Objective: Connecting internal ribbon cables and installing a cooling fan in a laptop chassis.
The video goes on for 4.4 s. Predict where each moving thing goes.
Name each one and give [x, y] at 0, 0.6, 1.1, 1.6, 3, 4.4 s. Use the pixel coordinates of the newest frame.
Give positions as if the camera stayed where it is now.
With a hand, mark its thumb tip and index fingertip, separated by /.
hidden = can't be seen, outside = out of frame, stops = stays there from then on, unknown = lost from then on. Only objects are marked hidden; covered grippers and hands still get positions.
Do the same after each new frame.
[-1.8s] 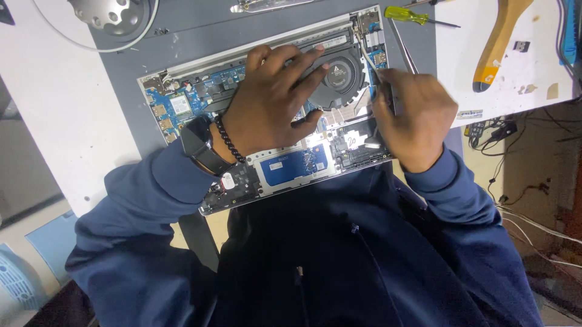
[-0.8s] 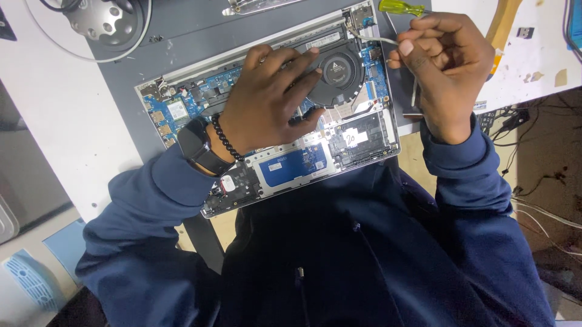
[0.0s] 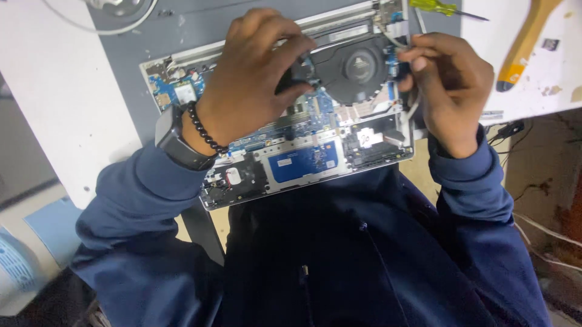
thin gray display cable: [416, 60] [393, 54] [393, 54] [393, 54] [414, 61] [389, 73]
left hand: [314, 95]/[309, 49] [315, 64]/[300, 49] [317, 66]/[301, 55] [304, 54]/[298, 58] [333, 128]/[344, 79] [368, 109]/[369, 61]
right hand: [418, 56]/[415, 44] [359, 106]/[375, 69] [356, 103]/[368, 75] [357, 108]/[371, 73] [415, 61]/[411, 48] [392, 74]/[393, 65]

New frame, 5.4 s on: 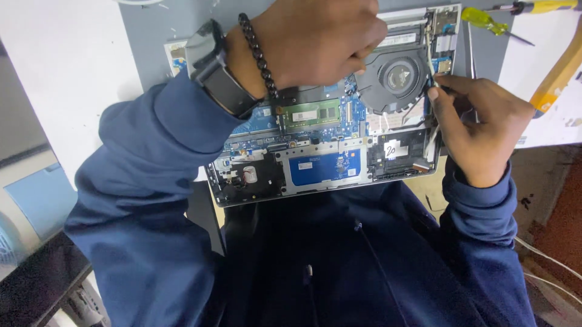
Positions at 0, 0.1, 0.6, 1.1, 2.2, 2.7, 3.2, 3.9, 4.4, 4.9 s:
thin gray display cable: [433, 84] [433, 83] [428, 89] [431, 80] [420, 108] [416, 107] [414, 110] [413, 114] [415, 108] [411, 107]
left hand: [365, 62]/[345, 55] [367, 61]/[343, 57] [388, 68]/[392, 79] [397, 91]/[425, 57] [406, 86]/[435, 53] [407, 86]/[436, 53] [406, 86]/[436, 52] [405, 86]/[438, 49] [409, 83]/[435, 49] [402, 83]/[437, 47]
right hand: [433, 86]/[438, 80] [432, 87]/[438, 80] [432, 94]/[434, 84] [446, 89]/[437, 74] [420, 121]/[424, 106] [417, 116]/[423, 120] [409, 125]/[420, 110] [416, 126]/[416, 111] [423, 122]/[418, 106] [421, 131]/[411, 111]

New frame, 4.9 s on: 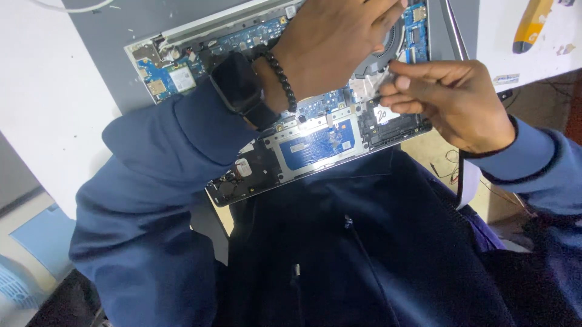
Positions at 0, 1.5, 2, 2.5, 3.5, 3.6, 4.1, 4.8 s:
thin gray display cable: [389, 65] [383, 70] [383, 74] [376, 73] [373, 80] [375, 81] [373, 85] [360, 83]
left hand: [376, 43]/outside [382, 46]/[398, 3] [381, 44]/[399, 4] [377, 43]/[400, 8] [342, 113]/[341, 78] [343, 108]/[330, 98] [359, 84]/[345, 84] [341, 87]/[335, 87]
right hand: [403, 87]/[390, 69] [387, 108]/[378, 85] [383, 99]/[378, 85] [377, 80]/[387, 76] [381, 81]/[377, 75] [384, 85]/[383, 82] [381, 83]/[381, 80] [377, 81]/[369, 81]

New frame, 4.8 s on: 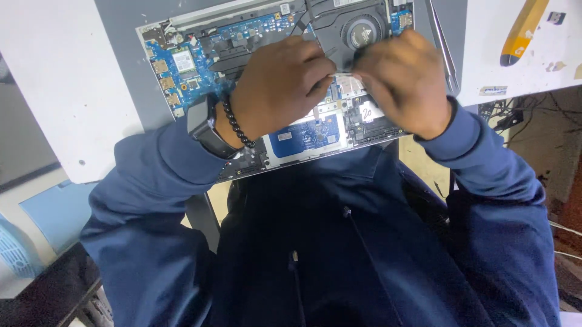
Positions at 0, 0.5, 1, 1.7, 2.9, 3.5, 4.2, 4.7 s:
thin gray display cable: [347, 74] [343, 78] [341, 78] [340, 79] [342, 75] [343, 77] [339, 65] [346, 73]
left hand: [330, 77]/[325, 77] [332, 83]/[318, 89] [333, 87]/[319, 89] [328, 82]/[311, 100] [333, 80]/[327, 81] [331, 95]/[327, 88] [335, 63]/[324, 73] [337, 64]/[324, 69]
right hand: [362, 71]/[356, 72] [367, 75]/[345, 76] [361, 75]/[342, 75] [364, 77]/[345, 74] [359, 78]/[348, 75] [344, 65]/[341, 58] [344, 63]/[342, 52] [344, 63]/[345, 56]

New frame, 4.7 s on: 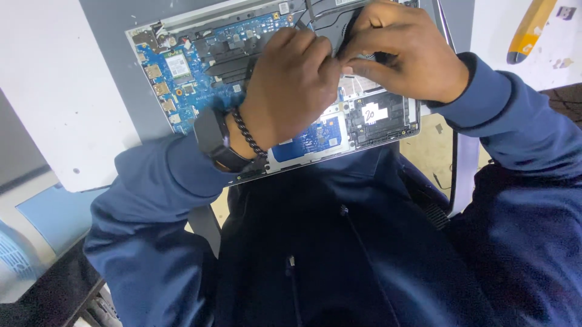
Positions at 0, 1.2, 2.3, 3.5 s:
thin gray display cable: [346, 74] [383, 63] stops
left hand: [336, 66]/[323, 72] [358, 96]/[359, 58] [387, 83]/[392, 17] [383, 90]/[387, 8]
right hand: [344, 67]/[345, 58] [412, 53]/[406, 47] [421, 26]/[439, 29] [422, 28]/[431, 31]

